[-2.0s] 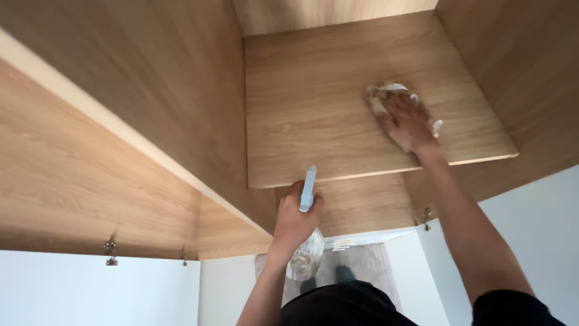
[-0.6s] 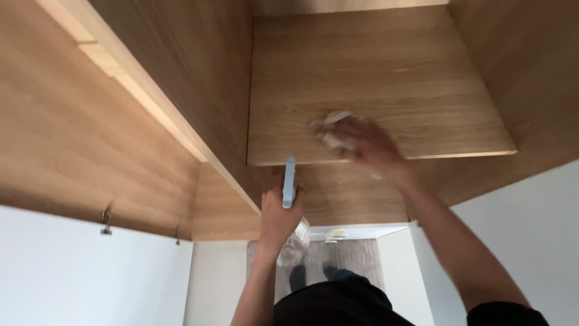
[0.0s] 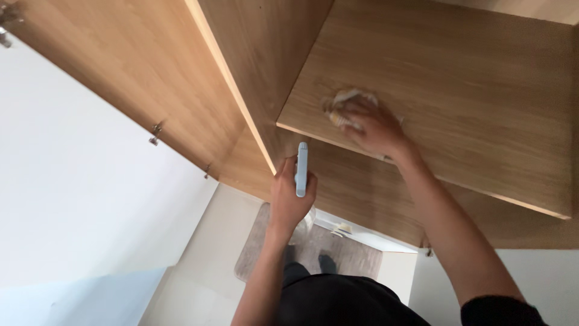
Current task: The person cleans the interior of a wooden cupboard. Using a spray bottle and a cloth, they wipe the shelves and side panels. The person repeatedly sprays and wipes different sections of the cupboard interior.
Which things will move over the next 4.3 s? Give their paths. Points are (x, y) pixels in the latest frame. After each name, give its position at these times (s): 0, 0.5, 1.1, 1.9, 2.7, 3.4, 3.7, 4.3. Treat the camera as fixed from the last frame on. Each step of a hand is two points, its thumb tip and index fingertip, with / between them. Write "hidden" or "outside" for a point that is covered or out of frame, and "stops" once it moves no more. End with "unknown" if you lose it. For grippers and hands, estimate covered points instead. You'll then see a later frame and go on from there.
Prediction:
clear spray bottle with blue nozzle: (301, 183) (278, 176) (236, 186) (236, 172) (243, 163) (227, 156) (225, 149) (217, 181)
white and yellow cloth: (351, 108) (353, 121) (234, 35) (257, 48) (294, 21) outside (263, 31) outside
left hand: (309, 174)/(304, 156) (287, 162)/(268, 144) (243, 164)/(227, 148) (247, 154)/(234, 137) (254, 143)/(245, 126) (236, 140)/(226, 124) (232, 136)/(216, 115) (219, 162)/(202, 145)
right hand: (345, 131)/(339, 113) (354, 124)/(348, 117) (232, 62)/(230, 27) (260, 50)/(264, 25) (293, 24)/(297, 7) outside (263, 41)/(269, 14) (186, 32)/outside

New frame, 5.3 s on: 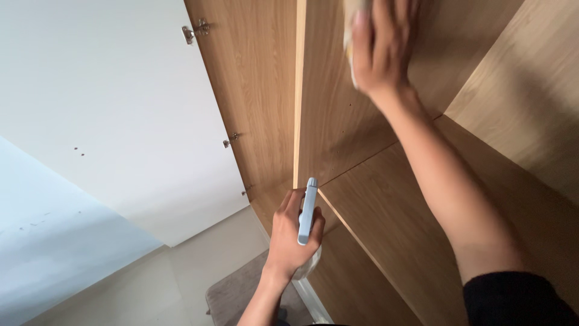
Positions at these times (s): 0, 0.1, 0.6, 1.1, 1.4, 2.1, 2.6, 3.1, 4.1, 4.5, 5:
clear spray bottle with blue nozzle: (306, 225) (307, 225) (297, 227) (301, 228) (301, 227) (314, 225) (310, 225) (303, 224) (322, 207) (303, 219) (288, 230)
white and yellow cloth: (354, 25) (346, 22) (342, 108) (312, 33) (325, 111) (325, 56) (395, 43) (337, 113) (373, 105) (329, 107) (403, 69)
left hand: (317, 216)/(312, 192) (317, 215)/(312, 191) (308, 215)/(304, 197) (311, 215)/(308, 195) (311, 214)/(306, 196) (325, 213)/(319, 194) (320, 213)/(314, 192) (313, 210)/(308, 191) (337, 192)/(330, 175) (317, 206)/(310, 186) (300, 218)/(293, 198)
right hand: (364, 20)/outside (357, 1)/outside (332, 139)/(327, 108) (311, 39)/(314, 12) (313, 144)/(312, 113) (307, 104)/(319, 60) (373, 65)/(402, 30) (321, 141)/(328, 115) (355, 129)/(373, 98) (316, 138)/(318, 110) (392, 76)/(421, 51)

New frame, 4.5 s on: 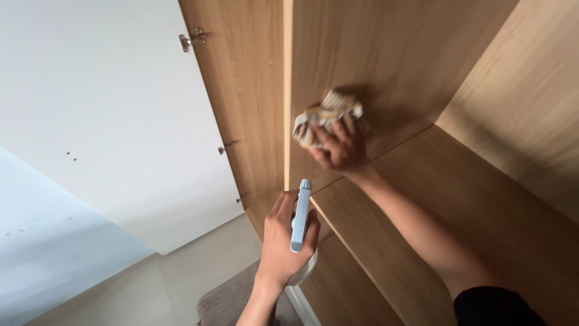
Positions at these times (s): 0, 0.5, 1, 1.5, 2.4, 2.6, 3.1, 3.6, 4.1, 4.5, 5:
clear spray bottle with blue nozzle: (299, 229) (282, 240) (283, 244) (272, 240) (282, 238) (286, 234) (288, 232) (307, 222) (351, 195) (336, 214) (333, 214)
white and yellow cloth: (326, 116) (399, 81) (363, 71) (329, 122) (349, 106) (370, 123) (341, 120) (386, 107) (382, 143) (392, 101) (444, 117)
left hand: (312, 216)/(306, 196) (295, 228)/(288, 207) (297, 229)/(290, 210) (283, 226)/(271, 209) (289, 229)/(277, 211) (293, 231)/(283, 211) (295, 227)/(289, 208) (316, 216)/(316, 190) (365, 187)/(367, 167) (353, 207)/(360, 183) (351, 208)/(355, 187)
right hand: (312, 147)/(315, 119) (389, 87)/(417, 64) (344, 96)/(370, 61) (314, 149)/(327, 116) (331, 129)/(338, 97) (332, 118)/(344, 84) (324, 146)/(336, 113) (377, 117)/(393, 102) (380, 156)/(385, 144) (374, 131)/(392, 100) (442, 119)/(440, 109)

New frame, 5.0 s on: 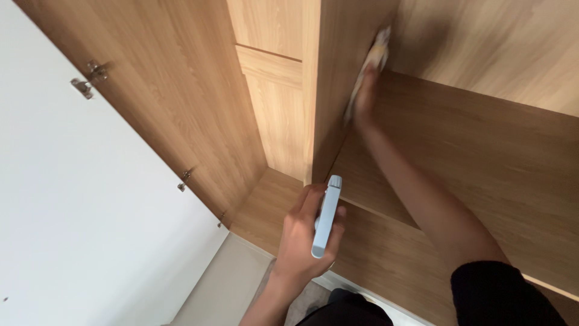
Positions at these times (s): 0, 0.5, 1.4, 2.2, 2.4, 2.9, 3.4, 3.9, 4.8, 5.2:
clear spray bottle with blue nozzle: (324, 227) (333, 229) (351, 225) (391, 224) (393, 235) (344, 235) (372, 241) (358, 249) (367, 248) (379, 259)
white and yellow cloth: (373, 63) (373, 5) (347, 87) outside (556, 232) (427, 137) (424, 173) (554, 193) (438, 183) outside
left hand: (338, 212)/(332, 188) (350, 210)/(348, 193) (367, 210)/(366, 186) (403, 218)/(399, 209) (406, 229)/(407, 217) (357, 226)/(359, 213) (386, 235)/(390, 224) (373, 241)/(375, 228) (382, 243)/(384, 233) (396, 256)/(399, 244)
right hand: (372, 67)/(365, 56) (370, 25)/outside (353, 91)/(348, 79) outside (550, 221)/(565, 208) (414, 134)/(419, 117) (411, 183)/(424, 167) (539, 180)/(563, 170) (420, 192)/(439, 173) (575, 228)/outside

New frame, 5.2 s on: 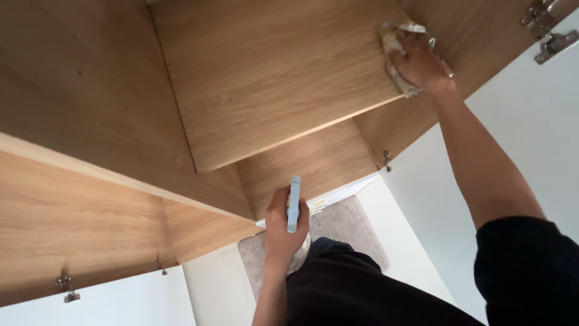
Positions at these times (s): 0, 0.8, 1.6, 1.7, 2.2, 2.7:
clear spray bottle with blue nozzle: (293, 216) (332, 181) (302, 189) (290, 195) (270, 208) (264, 207)
white and yellow cloth: (404, 53) (415, 62) (342, 49) (292, 63) (215, 102) (342, 53)
left hand: (302, 200)/(297, 188) (341, 167)/(335, 152) (308, 182)/(301, 164) (298, 186)/(289, 168) (277, 196)/(270, 180) (269, 195)/(261, 180)
right hand: (392, 53)/(400, 34) (405, 60)/(411, 40) (326, 53)/(326, 22) (277, 68)/(275, 39) (206, 116)/(199, 90) (329, 54)/(330, 27)

